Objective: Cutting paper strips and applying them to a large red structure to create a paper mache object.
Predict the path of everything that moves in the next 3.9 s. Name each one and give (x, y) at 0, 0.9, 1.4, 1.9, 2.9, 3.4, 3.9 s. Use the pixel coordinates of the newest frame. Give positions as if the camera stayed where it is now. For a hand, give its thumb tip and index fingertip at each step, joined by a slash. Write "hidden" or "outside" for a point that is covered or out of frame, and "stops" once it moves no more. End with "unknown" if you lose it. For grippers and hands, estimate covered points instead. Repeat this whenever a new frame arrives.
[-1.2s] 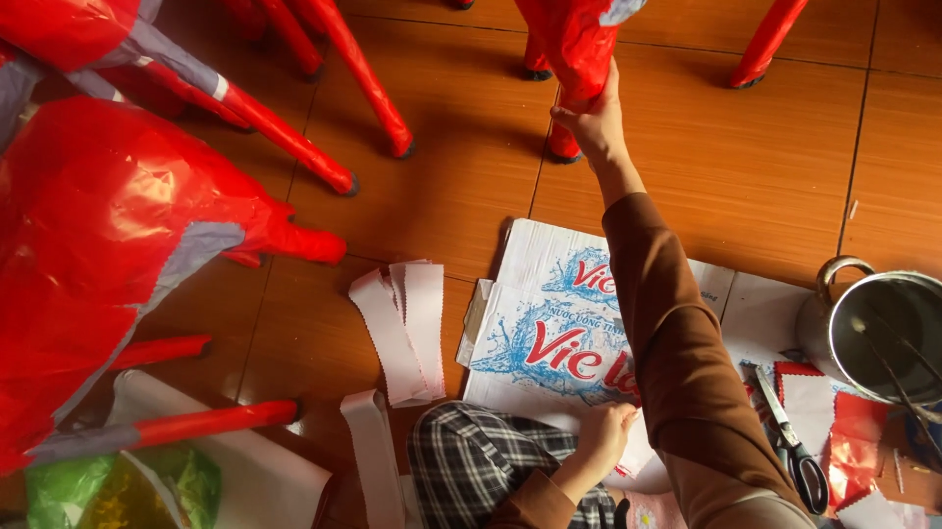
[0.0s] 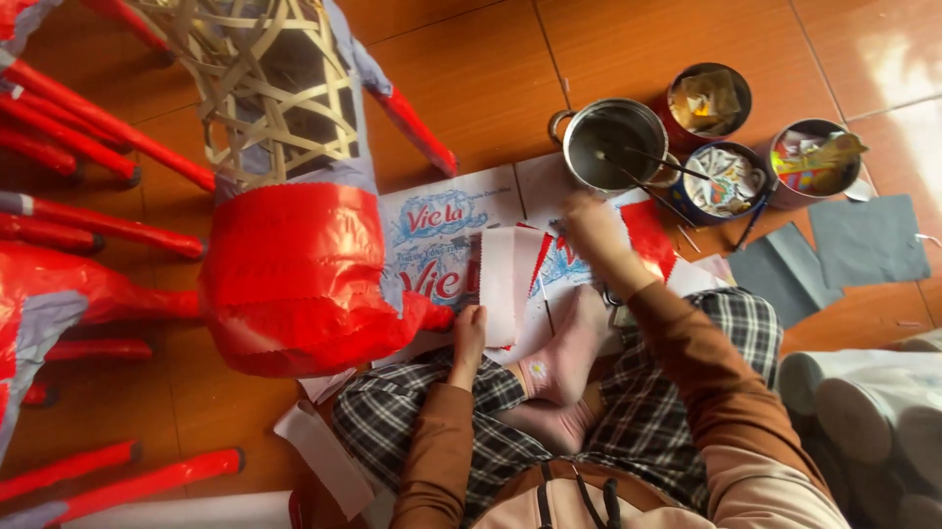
red paper strip with white back: (499, 287) (491, 278) (495, 285) (486, 281) (492, 281) (484, 271) (478, 347)
thin glue brush: (626, 176) (542, 237) (487, 255) (542, 343) (505, 251) (615, 175) (624, 156)
left hand: (483, 304)/(486, 306) (501, 303)/(499, 308) (506, 315)/(503, 323) (504, 314)/(501, 319) (505, 338)/(503, 324) (497, 311)/(504, 303) (443, 366)/(443, 362)
right hand: (563, 225)/(563, 213) (569, 273)/(563, 271) (525, 282)/(504, 267) (590, 374)/(565, 356) (536, 289)/(519, 264) (632, 189)/(620, 185) (515, 301)/(503, 279)

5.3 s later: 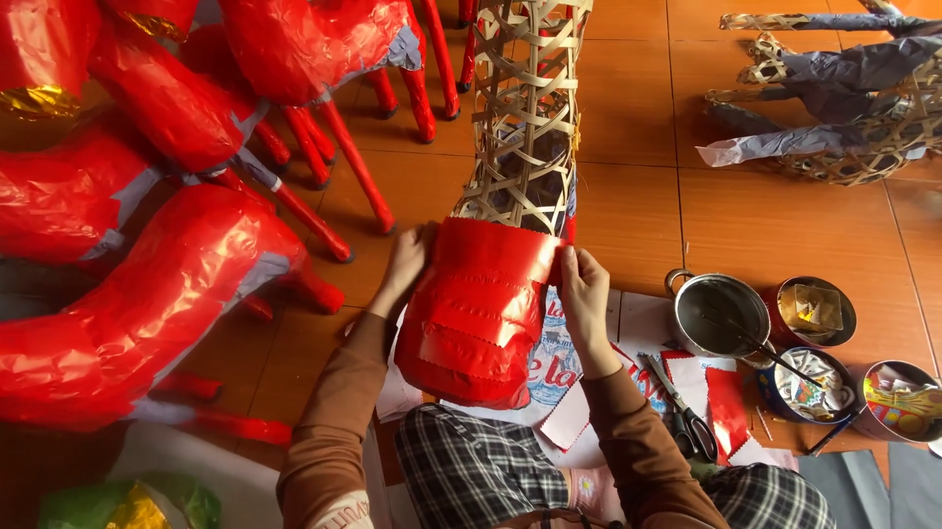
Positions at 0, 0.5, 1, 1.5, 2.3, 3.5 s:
red paper-covered bamboo horse frame: (497, 228) (497, 228) (497, 228) (497, 228) (497, 228) (523, 214)
left hand: (435, 227)/(441, 242) (446, 231)/(454, 237) (451, 235)/(456, 234) (415, 246)/(437, 220) (394, 233)/(420, 231) (550, 133)/(540, 94)
right hand: (568, 244)/(553, 271) (562, 246)/(545, 267) (551, 259)/(532, 260) (566, 269)/(566, 239) (569, 255)/(570, 224) (671, 331)/(652, 319)

